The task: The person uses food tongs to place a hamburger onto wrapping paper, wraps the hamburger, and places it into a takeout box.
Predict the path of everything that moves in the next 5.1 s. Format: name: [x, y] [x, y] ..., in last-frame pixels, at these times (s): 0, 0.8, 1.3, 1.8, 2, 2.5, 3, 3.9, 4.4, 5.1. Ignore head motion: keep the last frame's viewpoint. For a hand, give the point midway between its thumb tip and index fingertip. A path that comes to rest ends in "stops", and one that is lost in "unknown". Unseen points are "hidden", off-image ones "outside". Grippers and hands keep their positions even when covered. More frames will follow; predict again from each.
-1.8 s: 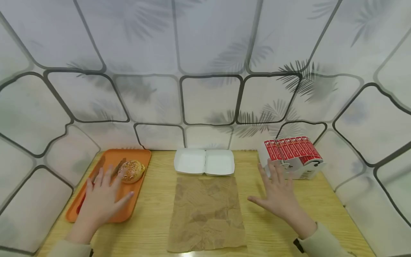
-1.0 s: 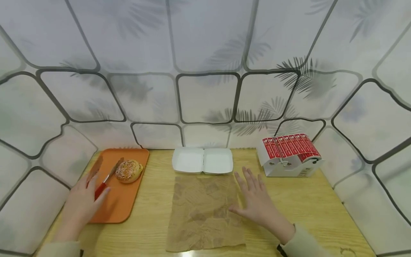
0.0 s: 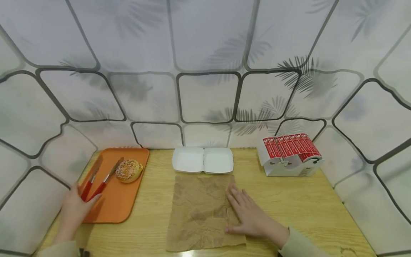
red-handled metal tongs: [98, 182] [99, 181] [99, 181] [95, 181] [91, 181] [90, 183] [96, 190] [104, 197] [109, 195] [111, 194]
left hand: [90, 188] [96, 190] [93, 189] [89, 190] [84, 191] [81, 194] [86, 201] [95, 206] [100, 203] [103, 203]

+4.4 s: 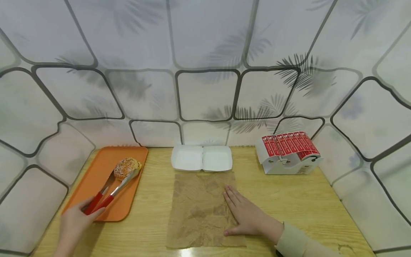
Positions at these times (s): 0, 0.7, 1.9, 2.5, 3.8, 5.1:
red-handled metal tongs: [108, 193] [109, 192] [138, 192] [153, 196] [180, 216] [179, 214]
sesame hamburger: [127, 170] [128, 169] [159, 170] [177, 174] [206, 199] [206, 201]
left hand: [98, 201] [101, 202] [129, 202] [145, 205] [171, 223] [168, 222]

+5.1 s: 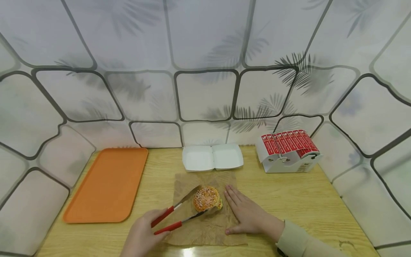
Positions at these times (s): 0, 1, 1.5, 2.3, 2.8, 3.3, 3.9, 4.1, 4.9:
red-handled metal tongs: [180, 214] [155, 194] [142, 190] [121, 189] [115, 187] [114, 184] stops
left hand: [169, 222] [146, 203] [133, 199] [114, 200] [108, 196] [107, 192] [107, 192] [107, 191] [115, 182]

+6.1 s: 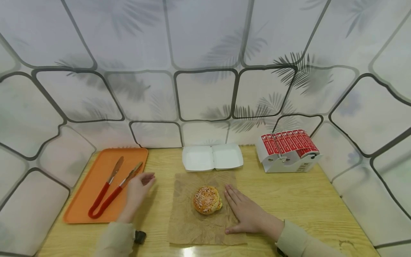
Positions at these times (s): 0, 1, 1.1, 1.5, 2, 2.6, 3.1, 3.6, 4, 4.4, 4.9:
left hand: [155, 176] [176, 174] [177, 174] [179, 174] [175, 176] [178, 175] [176, 174] [176, 171] [180, 168] [188, 171] [201, 181]

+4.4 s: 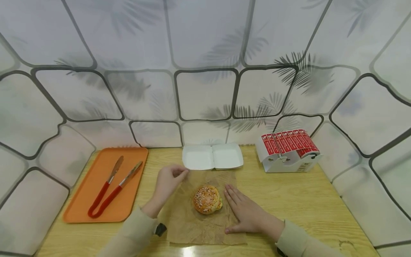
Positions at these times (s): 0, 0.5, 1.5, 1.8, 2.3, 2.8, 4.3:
left hand: [188, 171] [201, 181] [202, 190] [195, 183] [207, 192] [210, 200] [208, 205]

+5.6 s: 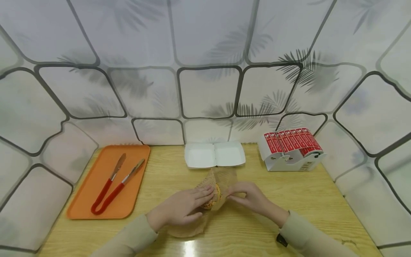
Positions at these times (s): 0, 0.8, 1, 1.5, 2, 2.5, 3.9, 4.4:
brown wrapping paper: [209, 208] [208, 201] [208, 201] [208, 200] [210, 200] [210, 200] [212, 197] [212, 196]
left hand: [209, 203] [206, 203] [204, 199] [201, 193] [207, 204] stops
right hand: [227, 197] [213, 185] [212, 185] [210, 183] [208, 182] [207, 181] [230, 169] [237, 170]

